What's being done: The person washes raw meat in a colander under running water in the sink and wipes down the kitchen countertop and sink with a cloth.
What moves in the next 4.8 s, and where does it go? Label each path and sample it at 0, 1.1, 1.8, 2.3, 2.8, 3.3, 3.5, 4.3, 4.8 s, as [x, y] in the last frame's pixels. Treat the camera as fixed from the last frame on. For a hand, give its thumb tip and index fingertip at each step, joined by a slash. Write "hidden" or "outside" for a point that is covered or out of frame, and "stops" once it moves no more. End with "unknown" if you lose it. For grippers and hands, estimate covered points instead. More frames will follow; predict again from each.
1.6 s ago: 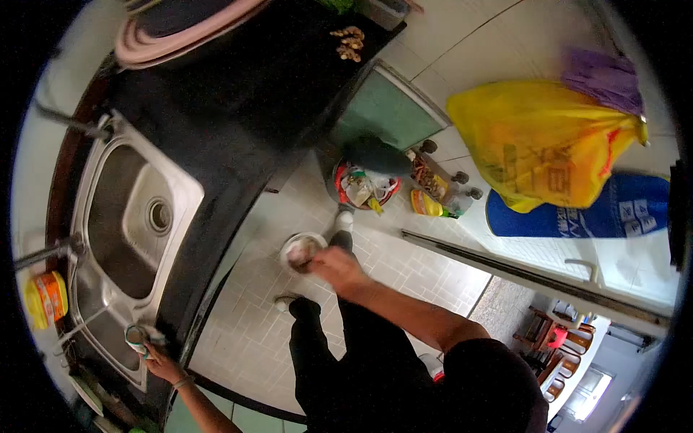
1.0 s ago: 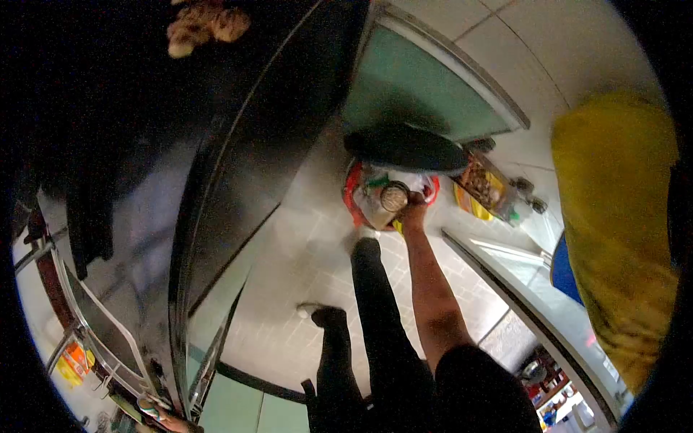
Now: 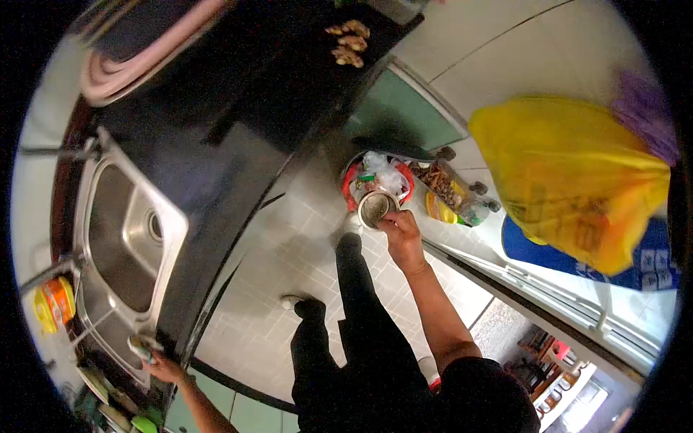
metal sink drain strainer: [377, 209] [127, 360] [135, 287] [141, 294] stops
white cloth with blue trim: [143, 346] [148, 395] [150, 378] [134, 362] [139, 424] [146, 415] [116, 358] [153, 295] [193, 287]
left hand: [149, 355]/[141, 351] [150, 401]/[145, 399] [153, 383]/[139, 374] [121, 379]/[121, 373] [138, 431]/[138, 428] outside outside/[161, 431] [131, 395]/[130, 390] [163, 384]/[158, 377]
right hand: [388, 229]/[382, 224] [131, 377]/[129, 376] [140, 301]/[136, 297] [125, 369]/[125, 365] [134, 430]/[132, 427] [156, 424]/[149, 422] [123, 377]/[123, 374] [148, 316]/[143, 300] [171, 302]/[160, 286]

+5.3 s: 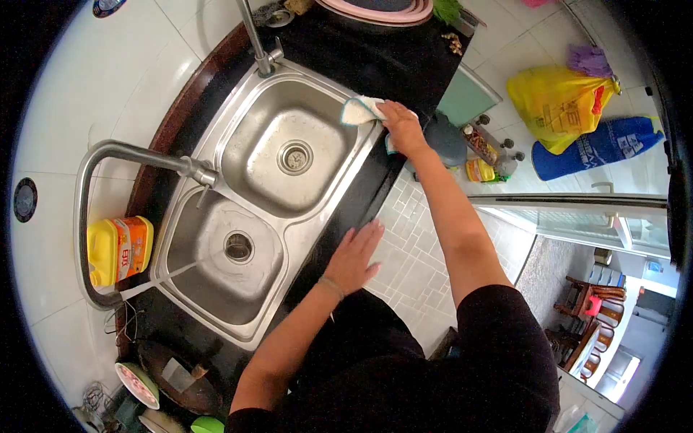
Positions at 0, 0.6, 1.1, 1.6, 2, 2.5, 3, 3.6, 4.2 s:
white cloth with blue trim: [367, 113] [256, 303] [219, 268] [306, 234] [316, 239] [316, 239] [316, 239] [294, 253] [259, 277]
white colander of raw meat: [137, 385] [137, 385] [137, 385] [137, 385] [140, 380] [151, 399] [184, 385] [220, 254] [233, 255]
left hand: [377, 263]/[382, 230] [233, 331]/[218, 316] [197, 404]/[186, 398] [160, 404]/[164, 394] [151, 386]/[150, 377] [179, 415]/[172, 410] [209, 418]/[204, 403] [228, 281]/[228, 272] [217, 335]/[200, 329]
right hand: [385, 121]/[378, 105] [256, 319]/[248, 307] [214, 264]/[213, 258] [313, 268]/[295, 255] [344, 332]/[334, 321] [241, 271]/[242, 264] [241, 243]/[243, 235] [275, 233]/[272, 229] [254, 230]/[246, 223]

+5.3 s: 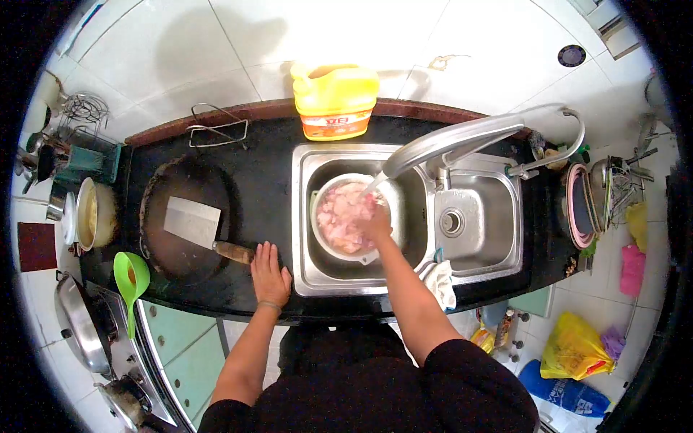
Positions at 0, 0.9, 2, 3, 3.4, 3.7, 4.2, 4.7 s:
right hand: [355, 224]/[375, 205] [387, 221]/[397, 208] [354, 227]/[362, 217] [366, 203]/[368, 192] [343, 248]/[339, 235] [364, 224]/[367, 209] [367, 221]/[374, 206] [348, 250]/[342, 232]

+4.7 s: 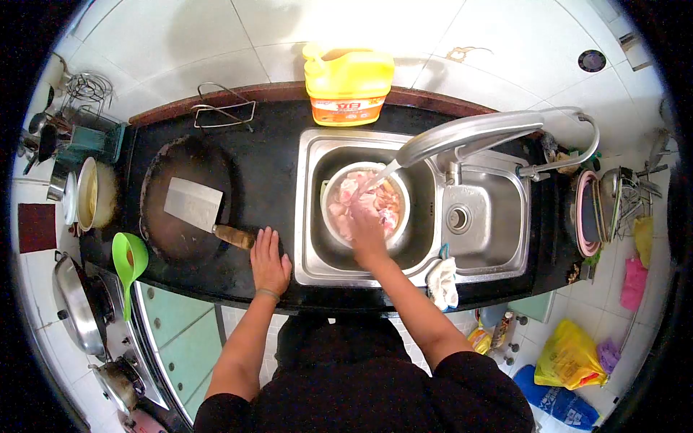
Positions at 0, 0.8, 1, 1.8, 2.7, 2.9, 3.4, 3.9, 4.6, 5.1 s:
right hand: [352, 240]/[347, 222] [383, 230]/[380, 213] [381, 231]/[377, 216] [365, 235]/[354, 212] [344, 234]/[342, 224] [358, 227]/[357, 219] [355, 234]/[357, 219] [363, 224]/[360, 207] [369, 228]/[371, 214] [410, 240]/[418, 223]

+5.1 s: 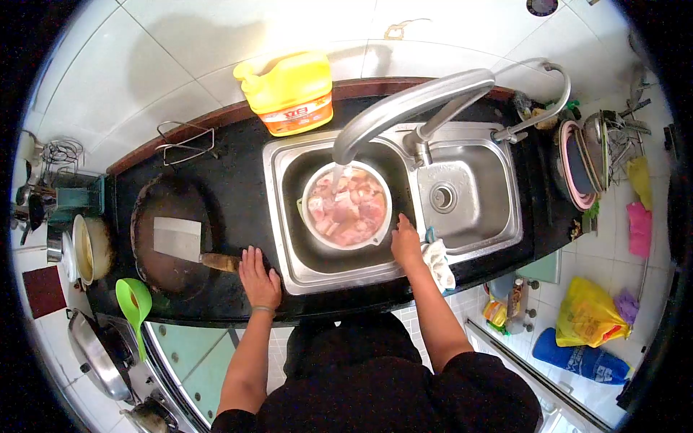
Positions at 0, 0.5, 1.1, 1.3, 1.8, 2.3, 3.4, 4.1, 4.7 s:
white cloth with blue trim: [437, 263] [437, 263] [437, 263] [437, 263] [437, 263] [437, 263] [437, 263] [431, 268] [463, 246]
right hand: [392, 230]/[397, 211] [380, 208]/[390, 190] [357, 225]/[356, 212] [344, 228]/[348, 217] [359, 198]/[355, 193] [346, 216]/[354, 201] [323, 237]/[317, 225] [438, 249]/[443, 228] [469, 260]/[472, 246]

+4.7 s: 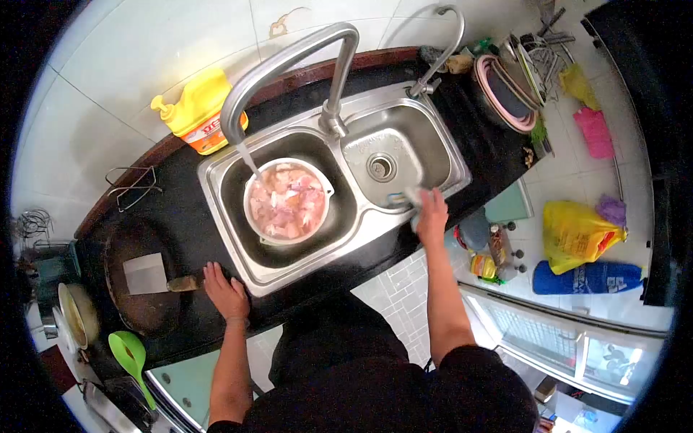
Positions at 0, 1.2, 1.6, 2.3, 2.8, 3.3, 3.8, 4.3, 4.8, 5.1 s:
white cloth with blue trim: [409, 202] [429, 193] [437, 168] [428, 139] [448, 148] [454, 138] [471, 157] [474, 171] stops
left hand: [230, 279]/[214, 264] [390, 191]/[377, 171] [460, 170]/[455, 168] [425, 146]/[414, 134] [465, 149]/[459, 143] [461, 144]/[450, 139] [441, 172]/[444, 135] [451, 194]/[456, 159] [404, 223]/[349, 171] [341, 181]/[350, 194]
right hand: [418, 213]/[416, 198] [438, 182]/[430, 179] [442, 151]/[422, 143] [428, 100]/[420, 107] [450, 123]/[430, 108] [451, 93]/[433, 100] [461, 154]/[461, 140] [429, 166]/[418, 169] [364, 247]/[362, 198] [374, 260]/[355, 234]

